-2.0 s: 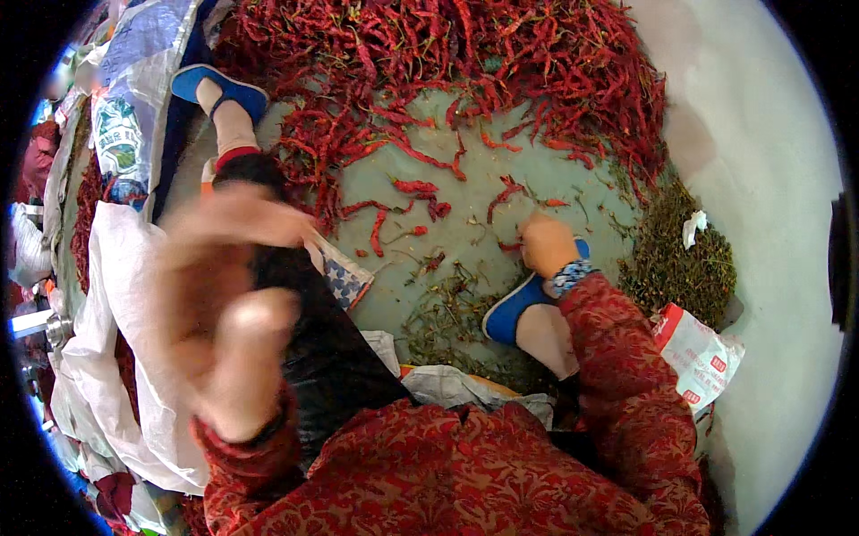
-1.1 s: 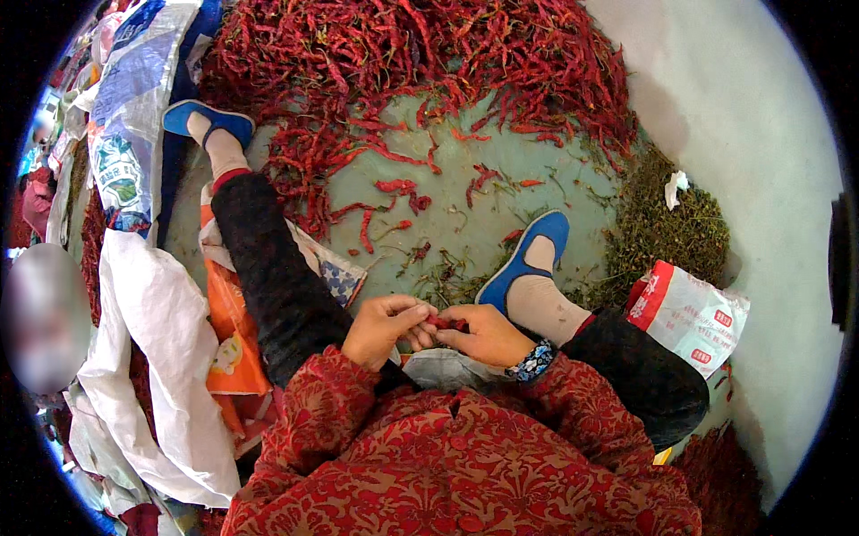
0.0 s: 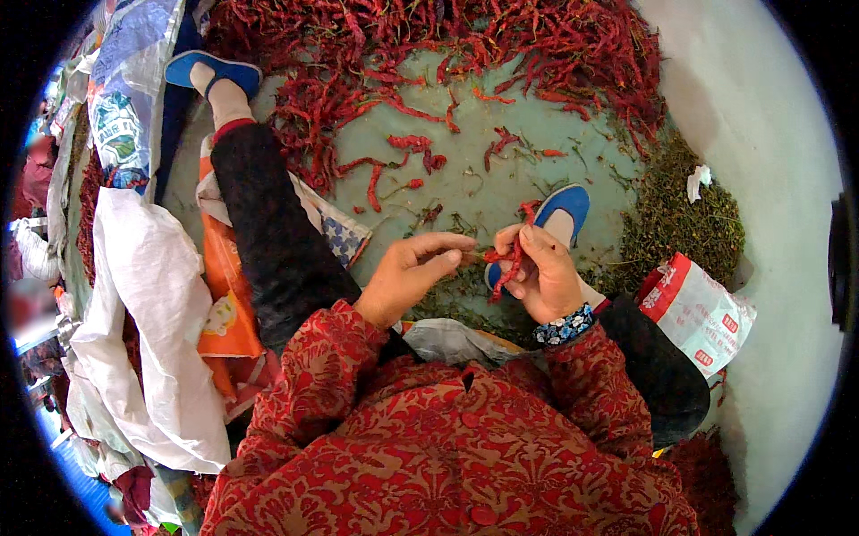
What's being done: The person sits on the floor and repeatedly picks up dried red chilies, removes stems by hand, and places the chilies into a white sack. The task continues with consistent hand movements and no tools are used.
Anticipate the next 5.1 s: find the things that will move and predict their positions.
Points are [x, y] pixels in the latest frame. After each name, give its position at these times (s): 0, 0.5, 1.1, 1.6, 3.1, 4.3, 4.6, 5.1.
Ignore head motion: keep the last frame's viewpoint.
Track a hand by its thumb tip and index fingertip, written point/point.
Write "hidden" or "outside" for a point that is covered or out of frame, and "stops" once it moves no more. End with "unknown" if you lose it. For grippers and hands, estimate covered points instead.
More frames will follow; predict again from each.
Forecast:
small bunch of dried red chilies: [511, 257] [474, 260] [486, 298] [475, 346] [429, 324] [468, 278] [516, 130] hidden
left hand: [458, 254]/[469, 243] [454, 277]/[449, 274] [421, 333]/[427, 342] [418, 406]/[431, 399] outside unknown
right hand: [530, 227]/[503, 237] [465, 269]/[473, 270] [490, 267]/[482, 291] [475, 305]/[474, 319] [408, 326]/[414, 334] [459, 262]/[460, 281] [516, 90]/[519, 115] outside

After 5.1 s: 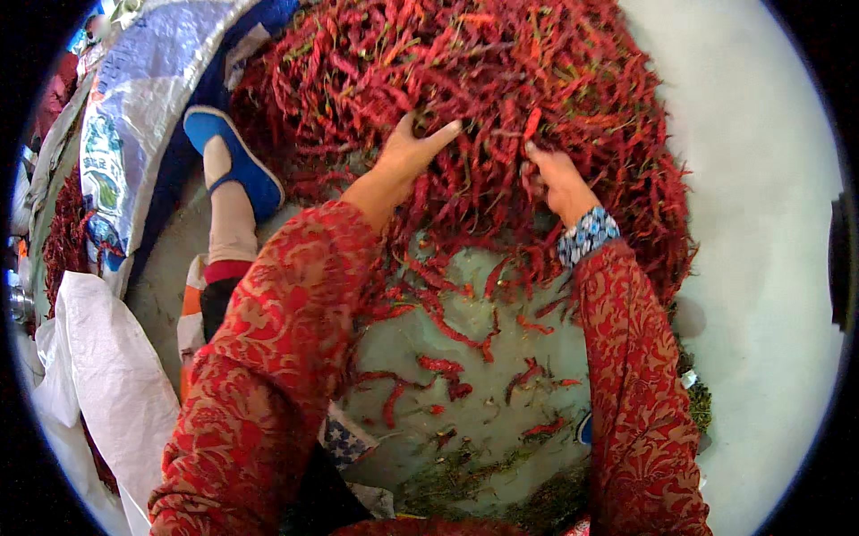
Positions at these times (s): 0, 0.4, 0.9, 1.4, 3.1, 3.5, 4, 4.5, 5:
small bunch of dried red chilies: hidden hidden hidden [591, 351] [499, 320] [484, 409] [490, 430] [573, 421] [388, 447]
large clump of dried red chilies: [472, 141] [462, 136] [473, 329] [464, 368] [365, 402] [365, 402] [365, 402] hidden hidden
left hand: [460, 125]/[416, 118] [477, 154]/[445, 128] [469, 325]/[464, 290] [428, 318]/[423, 274] [453, 405]/[453, 396] [452, 420]/[465, 421] [457, 443]/[463, 446] [515, 477]/[537, 467] [483, 398]/[503, 373]
right hand: [528, 144]/[526, 160] [483, 170]/[478, 155] [506, 342]/[505, 321] [570, 349]/[571, 336] [492, 328]/[510, 317] [455, 413]/[464, 411] [465, 401]/[467, 407] [564, 397]/[563, 410] [349, 438]/[362, 423]

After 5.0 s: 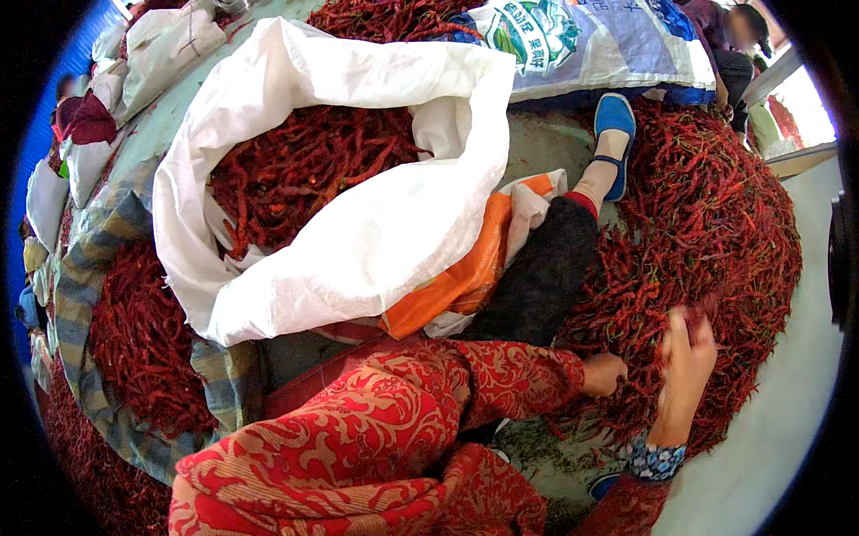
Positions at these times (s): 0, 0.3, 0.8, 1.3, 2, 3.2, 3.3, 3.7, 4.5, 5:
small bunch of dried red chilies: [690, 326] [684, 290] [652, 266] [651, 308] [270, 377] hidden hidden hidden hidden hidden
handful of long dried red chilies: hidden hidden hidden hidden hidden hidden hidden [617, 389] [596, 373] [589, 375]
left hand: [605, 381]/[622, 376] [616, 401]/[624, 400] [606, 372]/[611, 373] [607, 372]/[617, 368] [609, 380]/[610, 378] [596, 378]/[593, 380] [596, 377]/[593, 377] [616, 392]/[638, 370] [618, 378]/[614, 382] [608, 372]/[611, 371]
right hand: [675, 314]/[673, 315] [682, 265]/[668, 255] [669, 271]/[660, 249] [670, 300]/[662, 290] [230, 411]/[213, 239] [661, 336]/[662, 340] [657, 320]/[658, 330] [642, 376]/[640, 382] [639, 372]/[644, 376] [647, 373]/[649, 377]

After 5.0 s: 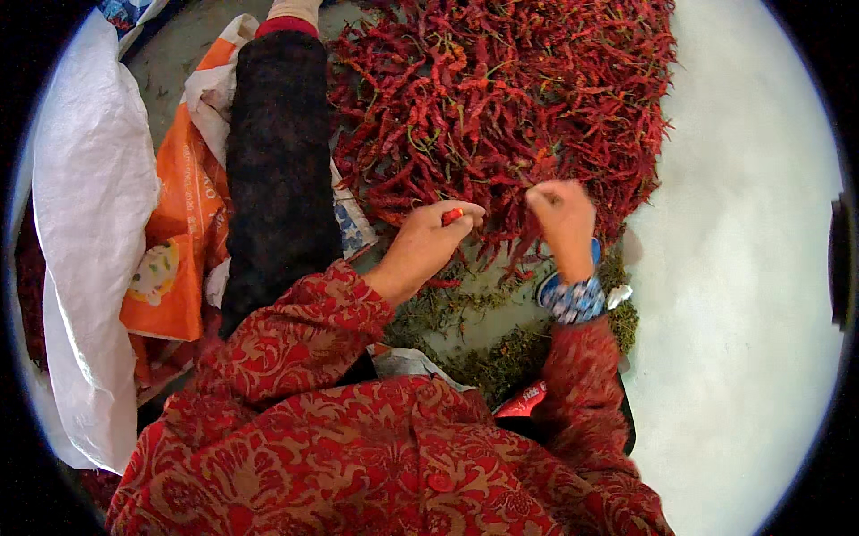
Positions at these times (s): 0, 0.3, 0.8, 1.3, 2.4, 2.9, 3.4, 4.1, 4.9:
handful of long dried red chilies: [447, 234] [456, 289] [446, 314] [433, 278] [428, 232] [442, 280] [455, 287] [451, 298] [458, 271]
left hand: [469, 220]/[476, 213] [489, 265]/[487, 275] [496, 305]/[485, 319] [469, 236]/[476, 249] [443, 160]/[478, 173] [480, 260]/[476, 269] [486, 292]/[475, 297] [472, 312]/[461, 307] [481, 274]/[475, 272]
right hand: [531, 191]/[536, 193] [490, 256]/[482, 259] [509, 274]/[500, 277] [453, 175]/[475, 187] [519, 188]/[506, 188] [495, 200]/[509, 175] [477, 202]/[494, 164] [503, 225]/[502, 206] [474, 190]/[475, 197]

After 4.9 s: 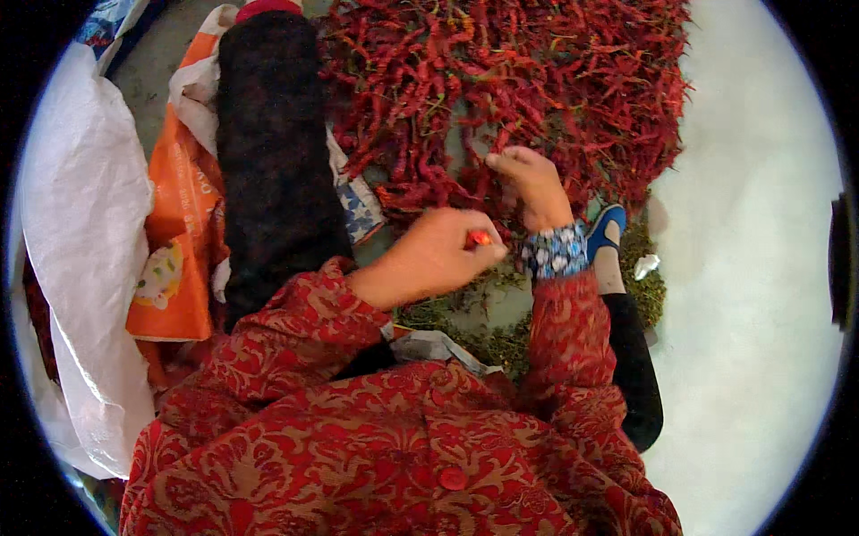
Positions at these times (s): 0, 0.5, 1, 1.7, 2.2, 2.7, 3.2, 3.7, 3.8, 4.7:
handful of long dried red chilies: [472, 247] [452, 223] [463, 262] [463, 267] [453, 272] [440, 294] [439, 278] [452, 278] [462, 285] [463, 297]
dried red chili: hidden hidden hidden [539, 181] [588, 186] hidden hidden hidden hidden hidden
left hand: [497, 249]/[491, 246] [495, 201]/[484, 198] [492, 235]/[475, 242] [508, 234]/[501, 245] [495, 248]/[485, 240] [480, 264]/[470, 270] [477, 256]/[456, 265] [489, 261]/[486, 261] [496, 272]/[494, 270] [498, 297]/[491, 298]
right hand: [485, 156]/[487, 164] [464, 243]/[476, 235] [508, 210]/[498, 218] [509, 235]/[516, 226] [554, 202]/[539, 210] [460, 305]/[471, 306] [517, 250]/[515, 237] [494, 263]/[494, 251] [490, 274]/[484, 271] [511, 276]/[501, 282]

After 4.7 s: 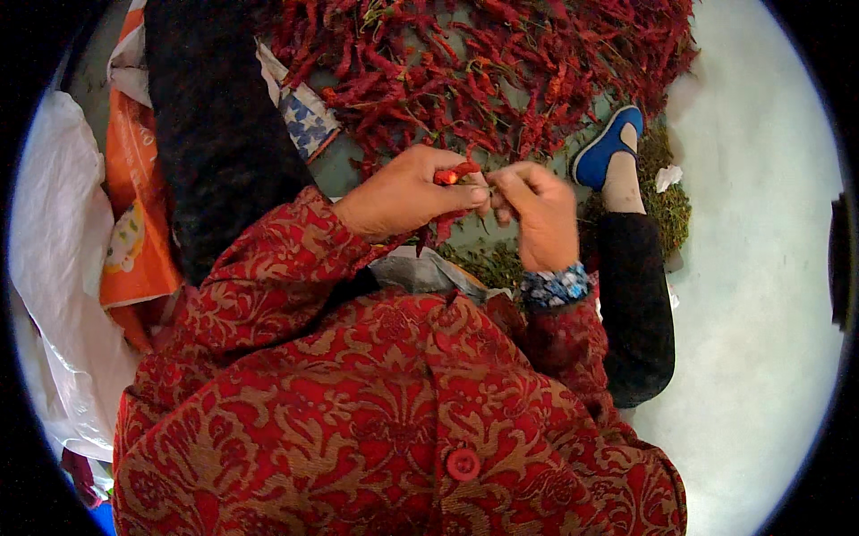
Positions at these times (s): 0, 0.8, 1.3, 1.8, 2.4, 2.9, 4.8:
handful of long dried red chilies: [443, 201] [431, 179] [438, 173] [476, 207] [443, 166] [467, 193] [455, 178]
left hand: [484, 198]/[478, 200] [464, 168]/[458, 175] [471, 153]/[472, 164] [495, 224]/[485, 201] [493, 180]/[474, 179] [491, 213]/[478, 205] [487, 161]/[479, 160]
right hand: [500, 172]/[490, 182] [511, 190]/[520, 196] [527, 150]/[539, 158] [454, 210]/[467, 216] [527, 103]/[538, 105] [498, 176]/[497, 186] [489, 165]/[487, 160]

